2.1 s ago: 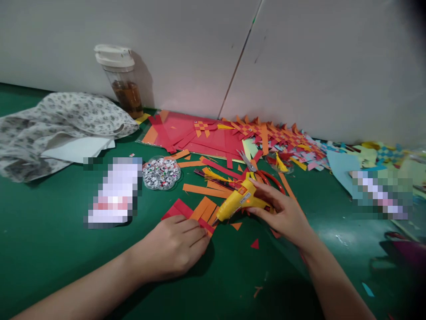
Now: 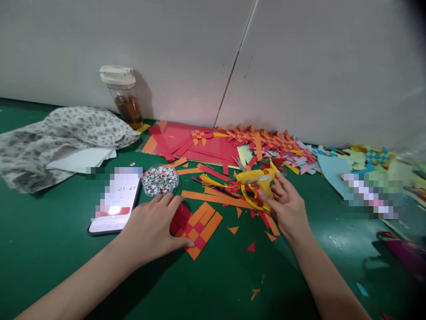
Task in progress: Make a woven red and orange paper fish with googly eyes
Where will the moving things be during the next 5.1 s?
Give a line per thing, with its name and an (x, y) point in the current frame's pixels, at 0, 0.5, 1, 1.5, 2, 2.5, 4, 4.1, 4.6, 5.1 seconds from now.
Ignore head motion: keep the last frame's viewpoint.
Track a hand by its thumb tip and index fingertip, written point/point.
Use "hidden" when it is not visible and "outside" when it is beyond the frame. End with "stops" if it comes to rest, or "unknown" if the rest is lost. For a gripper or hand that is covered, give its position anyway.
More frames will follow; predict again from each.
yellow hot glue gun: (260, 179) (259, 180) (259, 181) (259, 181) (257, 182) (237, 198) (231, 202) (232, 200) (257, 179) (254, 182)
woven red and orange paper fish: (194, 228) (195, 224) (196, 223) (195, 225) (211, 233) (212, 236) stops
left hand: (193, 238)/(181, 204) (195, 236)/(177, 207) (192, 235)/(183, 209) (179, 226)/(182, 224) (203, 239)/(208, 237) (200, 245)/(204, 243) (201, 247)/(206, 241) (200, 247)/(207, 241) (202, 252)/(224, 236) (189, 247)/(214, 231)
right hand: (260, 191)/(273, 170) (261, 192)/(273, 172) (262, 193)/(273, 172) (262, 193)/(273, 171) (260, 195)/(270, 172) (245, 209)/(247, 183) (241, 211)/(241, 186) (241, 210)/(241, 185) (259, 194)/(273, 171) (256, 195)/(267, 174)

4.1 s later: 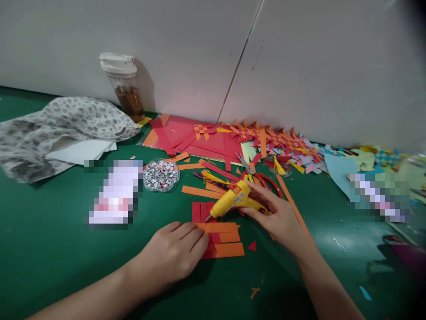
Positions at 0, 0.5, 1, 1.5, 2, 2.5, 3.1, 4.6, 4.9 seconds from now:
yellow hot glue gun: (235, 197) (262, 177) (258, 179) (259, 179) (259, 179) (255, 180) (249, 186) stops
woven red and orange paper fish: (212, 234) (213, 233) (214, 234) (214, 234) (214, 231) (213, 225) (210, 213) stops
left hand: (201, 244)/(207, 238) (202, 250)/(225, 234) (189, 243)/(215, 228) (193, 239)/(210, 224) (204, 250)/(212, 225) (203, 247)/(211, 226) (190, 229)/(194, 219) unknown
right hand: (244, 208)/(245, 182) (264, 192)/(280, 168) (260, 193)/(272, 171) (260, 192)/(274, 171) (260, 192)/(273, 172) (257, 193)/(270, 173) (254, 198)/(265, 176) stops

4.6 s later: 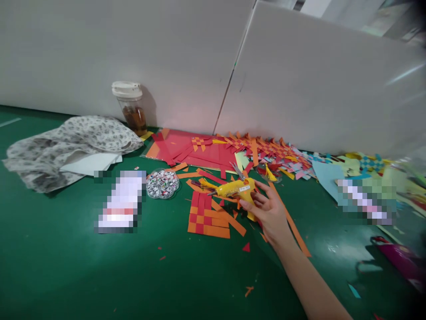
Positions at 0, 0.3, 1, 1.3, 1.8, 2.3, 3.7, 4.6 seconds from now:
yellow hot glue gun: (240, 189) (239, 189) (234, 194) (232, 194) (231, 195) (234, 196) (236, 191) (238, 191)
right hand: (242, 202)/(253, 183) (242, 202)/(252, 183) (240, 205)/(248, 182) (237, 205)/(245, 183) (236, 204)/(244, 184) (239, 205)/(247, 183) (241, 201)/(250, 181) (242, 201)/(250, 181)

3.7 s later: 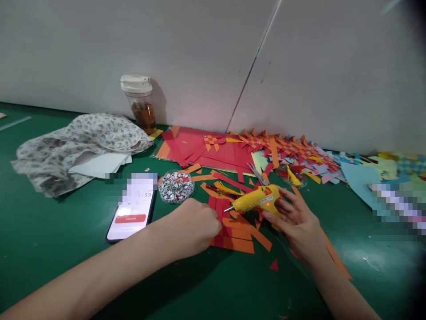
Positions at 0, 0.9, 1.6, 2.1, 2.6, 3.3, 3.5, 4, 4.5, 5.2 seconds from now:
yellow hot glue gun: (260, 199) (262, 199) (259, 202) (247, 215) (248, 212) (251, 210) stops
left hand: (207, 230)/(207, 235) (205, 271)/(212, 261) (213, 278)/(223, 254) (176, 228)/(180, 230) stops
right hand: (267, 212)/(275, 188) (268, 212)/(276, 188) (267, 213)/(275, 188) (255, 226)/(256, 201) (257, 225)/(258, 200) (259, 224)/(268, 199) stops

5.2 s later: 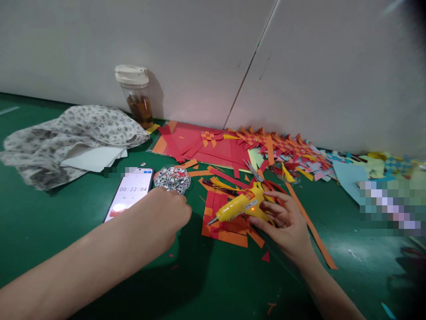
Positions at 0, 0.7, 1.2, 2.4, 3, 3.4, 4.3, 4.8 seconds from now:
left hand: (168, 222)/(173, 223) (168, 221)/(173, 224) (169, 221)/(172, 224) (169, 219)/(174, 223) (168, 217)/(174, 223) (168, 216)/(174, 228) stops
right hand: (254, 218)/(264, 195) (250, 216)/(261, 188) (250, 217)/(257, 191) (246, 218)/(252, 192) (240, 222)/(253, 190) (242, 221)/(255, 189) (243, 221)/(254, 190) (241, 218)/(257, 190)

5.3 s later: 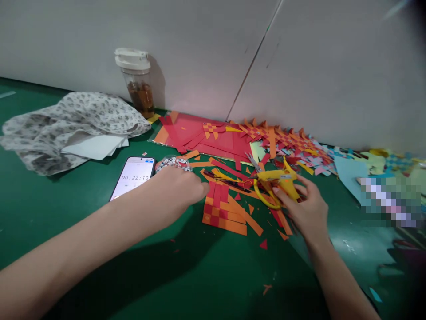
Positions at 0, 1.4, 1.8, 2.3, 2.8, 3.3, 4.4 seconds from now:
yellow hot glue gun: (280, 180) (271, 182) stops
woven red and orange paper fish: (220, 212) (218, 206) (216, 200) (216, 199) (216, 199) (215, 202) (216, 203)
left hand: (182, 192)/(186, 203) (196, 200)/(196, 200) (195, 209)/(197, 209) stops
right hand: (275, 190)/(295, 174) (214, 215)/(214, 214) (208, 218)/(204, 218) (206, 217)/(205, 218) (207, 219)/(204, 218) (217, 216)/(206, 207) (231, 222)/(215, 209)

